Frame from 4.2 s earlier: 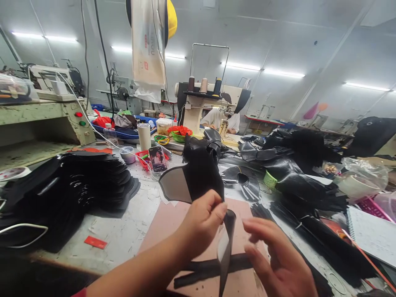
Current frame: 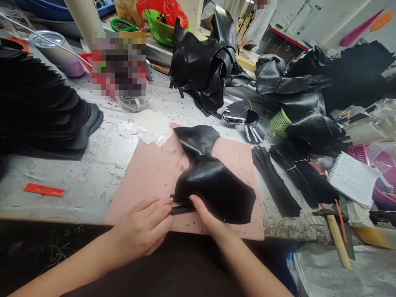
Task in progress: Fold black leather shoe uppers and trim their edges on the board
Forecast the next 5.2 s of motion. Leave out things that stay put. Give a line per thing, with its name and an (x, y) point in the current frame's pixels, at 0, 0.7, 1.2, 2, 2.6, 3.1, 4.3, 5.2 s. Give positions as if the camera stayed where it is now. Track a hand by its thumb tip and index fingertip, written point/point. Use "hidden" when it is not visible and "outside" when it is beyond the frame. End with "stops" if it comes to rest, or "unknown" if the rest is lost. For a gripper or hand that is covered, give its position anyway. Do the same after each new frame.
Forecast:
black leather shoe upper: hidden (208, 179) (206, 176) (206, 175) (204, 174) (206, 172) (195, 188) (193, 187)
long black zipper strip: (184, 210) (184, 209) (191, 208) (198, 206) (201, 203) (201, 204) (182, 225) (187, 227)
left hand: (165, 223)/(172, 220) (171, 227)/(172, 219) (176, 222)/(171, 220) (189, 221)/(188, 202) (198, 226)/(197, 201) (199, 229)/(199, 204) (183, 215)/(181, 204) (188, 217)/(184, 218)

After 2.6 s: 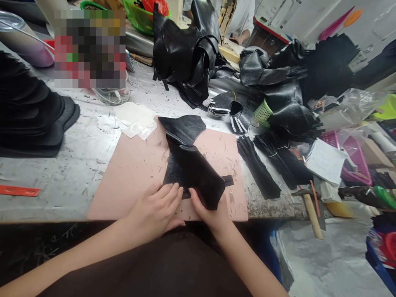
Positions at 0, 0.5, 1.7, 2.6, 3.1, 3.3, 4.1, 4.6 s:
black leather shoe upper: (189, 165) (191, 163) (178, 178) (176, 177) stops
long black zipper strip: (187, 193) (187, 194) (166, 214) (171, 215) (168, 215) (166, 213) (159, 214) (154, 212)
left hand: (185, 214)/(183, 192) (185, 217)/(185, 194) (166, 203)/(166, 195) (172, 205)/(169, 207) (176, 208)/(173, 206) (174, 205)/(173, 213) (180, 214)/(175, 199) (177, 209)/(167, 195)
right hand: (194, 190)/(192, 186) (194, 191)/(197, 176) (175, 212)/(173, 198) (184, 212)/(185, 206) (187, 212)/(184, 208) (187, 211)/(183, 209) (185, 212)/(180, 210) (188, 213)/(185, 211)

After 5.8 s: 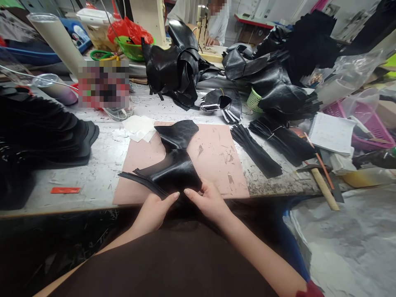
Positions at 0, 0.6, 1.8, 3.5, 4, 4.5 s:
long black zipper strip: (162, 193) (162, 194) (164, 194) hidden (178, 190) (185, 189)
left hand: (182, 191)/(181, 193) (185, 193)/(182, 184) (185, 196)/(185, 185) unknown
right hand: (185, 190)/(184, 190) (184, 190)/(182, 190) (190, 199)/(193, 185) (199, 171)/(204, 163) (289, 162)/(292, 168) (290, 170)/(286, 170)

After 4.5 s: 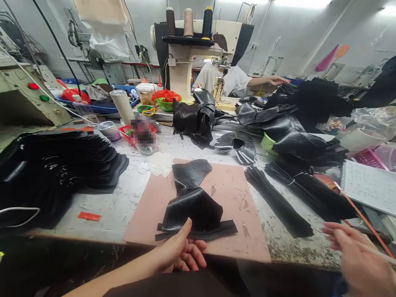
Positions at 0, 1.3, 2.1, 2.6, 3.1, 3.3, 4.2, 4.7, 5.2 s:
slim silver marking pen: (370, 249) (231, 234) (230, 234) (229, 234) (228, 235) (228, 236) (229, 237) (231, 241) (230, 240)
left hand: (191, 214)/(203, 251) (201, 258)/(201, 247) (199, 256)/(207, 243) stops
right hand: (327, 234)/(321, 233) (221, 229)/(218, 233) (220, 228)/(216, 234) (219, 230)/(215, 235) stops

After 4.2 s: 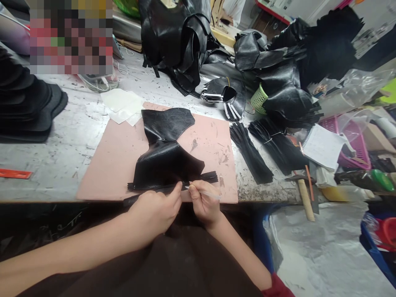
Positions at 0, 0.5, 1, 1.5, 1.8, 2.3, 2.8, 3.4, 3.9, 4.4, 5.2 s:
black leather shoe upper: (167, 155) (167, 155) (167, 155) (167, 155) (167, 155) (167, 154) (167, 155) (162, 162) (161, 166) (152, 180) (158, 169)
long black zipper strip: (173, 184) (173, 184) (173, 184) (173, 184) (173, 185) (173, 184) (173, 184) (173, 191) (176, 200) (174, 214) hidden
slim silver marking pen: (202, 191) (204, 194) (203, 194) (203, 193) (203, 193) (203, 192) (203, 194) (222, 185) (208, 186) stops
left hand: (172, 208)/(179, 195) (171, 209)/(178, 195) (172, 207)/(179, 194) (171, 206)/(178, 194) (171, 207)/(178, 195) (171, 207)/(178, 195) (171, 205)/(179, 194) (172, 215)/(177, 197) (116, 204)/(132, 199) (124, 192)/(124, 198) outside/(35, 166)
right hand: (194, 187)/(188, 191) (194, 188)/(189, 192) (194, 188)/(189, 191) (194, 188)/(188, 191) (194, 188)/(188, 191) (195, 187)/(189, 191) (194, 188)/(189, 191) (209, 175)/(210, 167) (130, 206)/(131, 211) (268, 169)/(272, 161) (142, 122)/(137, 125)

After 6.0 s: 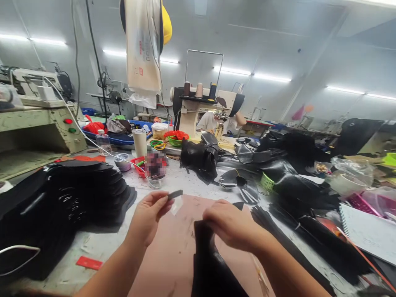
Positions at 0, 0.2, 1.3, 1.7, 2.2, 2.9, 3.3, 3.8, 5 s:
black leather shoe upper: (209, 264) (230, 289) outside outside outside outside outside outside outside
small black reinforcement strip: (174, 195) (198, 222) (215, 243) (216, 244) (221, 245) (225, 262) (230, 260) (225, 262) (244, 269)
left hand: (169, 197)/(164, 194) (196, 225)/(191, 219) (215, 255)/(218, 241) (215, 256)/(218, 241) (217, 257)/(218, 249) (224, 266)/(225, 264) (224, 269)/(221, 272) (215, 267)/(228, 274) (240, 277)/(234, 290)
right hand: (209, 221)/(208, 228) (202, 244)/(201, 249) (219, 250)/(223, 260) (221, 249)/(225, 260) (226, 259)/(233, 263) (234, 266)/(243, 277) (243, 267)/(251, 279) (236, 264)/(243, 277) (264, 275)/(250, 279)

